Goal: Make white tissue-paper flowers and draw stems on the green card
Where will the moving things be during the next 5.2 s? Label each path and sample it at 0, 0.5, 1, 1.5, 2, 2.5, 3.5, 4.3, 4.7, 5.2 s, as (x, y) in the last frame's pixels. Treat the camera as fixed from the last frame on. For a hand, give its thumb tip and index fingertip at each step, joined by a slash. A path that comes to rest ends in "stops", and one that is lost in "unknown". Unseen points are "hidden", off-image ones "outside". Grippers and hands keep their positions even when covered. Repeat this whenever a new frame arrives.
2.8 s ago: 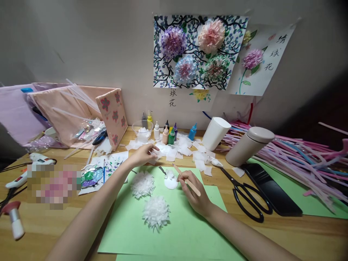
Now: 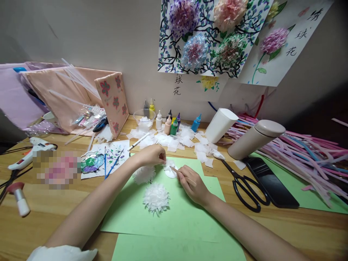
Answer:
wooden craft stick: (176, 170) (176, 170) (176, 171) (176, 170) (183, 174) (183, 173) (193, 165) (180, 175) (187, 179) (182, 177)
white tissue-paper square: hidden hidden hidden hidden hidden (157, 150) (173, 164) (167, 171) (168, 167) (169, 166)
left hand: (165, 163)/(164, 162) (167, 163)/(165, 164) (166, 162)/(166, 164) (166, 163)/(165, 164) (160, 155)/(158, 157) (157, 152)/(154, 149) (175, 160)/(172, 160) (167, 169)/(166, 168) (167, 165)/(167, 165) (167, 163)/(166, 163)
right hand: (180, 173)/(180, 182) (179, 173)/(180, 182) (180, 172)/(181, 181) (181, 170)/(182, 180) (183, 172)/(183, 182) (186, 172)/(184, 182) (188, 166)/(189, 167) (183, 173)/(181, 182) (189, 175)/(186, 185) (183, 175)/(182, 185)

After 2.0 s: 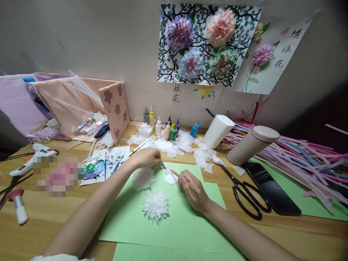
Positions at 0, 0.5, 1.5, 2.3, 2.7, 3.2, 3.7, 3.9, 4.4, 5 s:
wooden craft stick: (183, 180) (182, 178) (192, 171) (180, 180) (186, 185) (181, 183) (182, 183) (177, 180) (180, 182) (180, 180)
white tissue-paper square: hidden (156, 156) (172, 170) (167, 177) (168, 173) stops
left hand: (160, 161)/(158, 163) (157, 158)/(153, 155) (174, 165)/(171, 166) (167, 174)/(166, 174) (166, 171)/(166, 171) stops
right hand: (182, 177)/(182, 188) (185, 178)/(183, 188) (187, 171)/(188, 172) (182, 179)/(181, 188) (188, 181)/(185, 191) (183, 180)/(181, 191) (183, 179)/(182, 190) (181, 178)/(182, 190) (182, 177)/(183, 189) (184, 178)/(183, 188)

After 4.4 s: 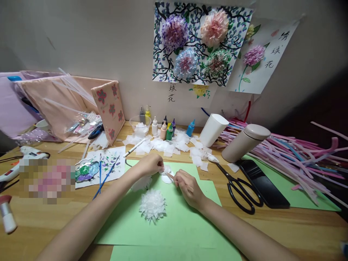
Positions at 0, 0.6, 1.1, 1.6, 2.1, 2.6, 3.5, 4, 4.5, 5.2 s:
wooden craft stick: (177, 181) (177, 180) (176, 180) (183, 180) (187, 173) (186, 179) (178, 185) (182, 186) (176, 185) (180, 185)
white tissue-paper square: hidden hidden hidden (145, 149) (164, 158) (169, 174) (161, 175) (166, 173) stops
left hand: (161, 169)/(162, 170) (161, 169)/(162, 170) (162, 170)/(163, 171) (142, 154)/(139, 153) (163, 160)/(160, 160) (174, 172)/(170, 172) (162, 171)/(160, 171) (163, 172)/(163, 172) (163, 169)/(164, 171) (161, 169)/(161, 171)
right hand: (179, 176)/(179, 188) (181, 177)/(179, 188) (180, 174)/(179, 187) (188, 174)/(183, 187) (179, 173)/(182, 172) (177, 178)/(184, 178) (173, 184)/(176, 192) (180, 182)/(184, 193) (176, 185)/(180, 195) (176, 180)/(182, 189)

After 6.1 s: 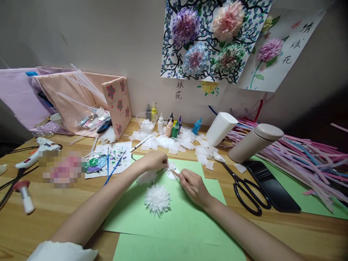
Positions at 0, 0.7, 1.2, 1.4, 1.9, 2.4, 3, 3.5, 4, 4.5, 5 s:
wooden craft stick: (183, 180) (189, 184) (189, 182) (190, 184) (187, 183) (187, 182) (184, 179) (187, 179) (185, 182) (180, 178) (179, 178)
white tissue-paper square: hidden hidden (154, 146) (157, 147) (161, 142) (162, 144) (167, 158) (170, 171) stops
left hand: (166, 165)/(166, 167) (151, 148)/(152, 148) (153, 145)/(155, 141) (156, 142)/(158, 141) (159, 141)/(159, 140) (161, 142)/(160, 141) (165, 155)/(165, 155) (168, 170)/(171, 171) (166, 166)/(169, 167) stops
right hand: (181, 175)/(187, 186) (188, 178)/(191, 190) (189, 178)/(191, 189) (189, 178)/(191, 190) (189, 179)/(192, 191) (188, 175)/(190, 188) (185, 175)/(187, 187) (189, 174)/(189, 186) (186, 179)/(187, 191) (182, 176)/(185, 187) (182, 177)/(185, 187)

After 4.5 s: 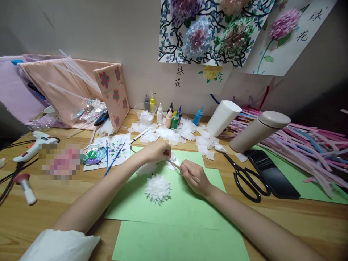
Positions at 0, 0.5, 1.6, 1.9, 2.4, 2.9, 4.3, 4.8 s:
wooden craft stick: (180, 168) (179, 168) (181, 168) (179, 167) (189, 171) (190, 171) (186, 170) (185, 171)
white tissue-paper square: hidden hidden hidden hidden hidden (157, 131) (161, 133) (163, 136)
left hand: (167, 157)/(169, 158) (167, 156)/(169, 158) (167, 157)/(169, 158) (166, 154)/(168, 157) (156, 141)/(160, 142) (152, 130)/(156, 130) (158, 137)/(160, 135) (160, 138)/(161, 136)
right hand: (182, 166)/(185, 176) (182, 167)/(185, 177) (182, 163)/(185, 175) (183, 165)/(186, 176) (189, 165)/(190, 177) (190, 166)/(191, 178) (188, 163)/(192, 177) (185, 165)/(191, 178)

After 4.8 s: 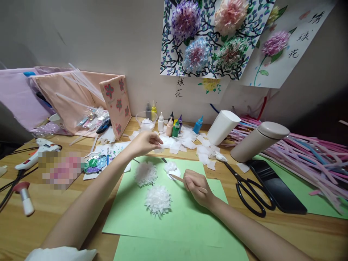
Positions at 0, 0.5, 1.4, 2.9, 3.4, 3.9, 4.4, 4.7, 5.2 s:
white tissue-paper square: (164, 145) (163, 150) (169, 169) (171, 170) (170, 169) stops
left hand: (161, 148)/(162, 145) (162, 149)/(163, 146) (168, 169)/(171, 166) (169, 168)/(175, 166) (168, 168)/(174, 165) (164, 171)/(164, 169) (165, 170)/(164, 168) (166, 165)/(164, 166) (166, 169)/(163, 169)

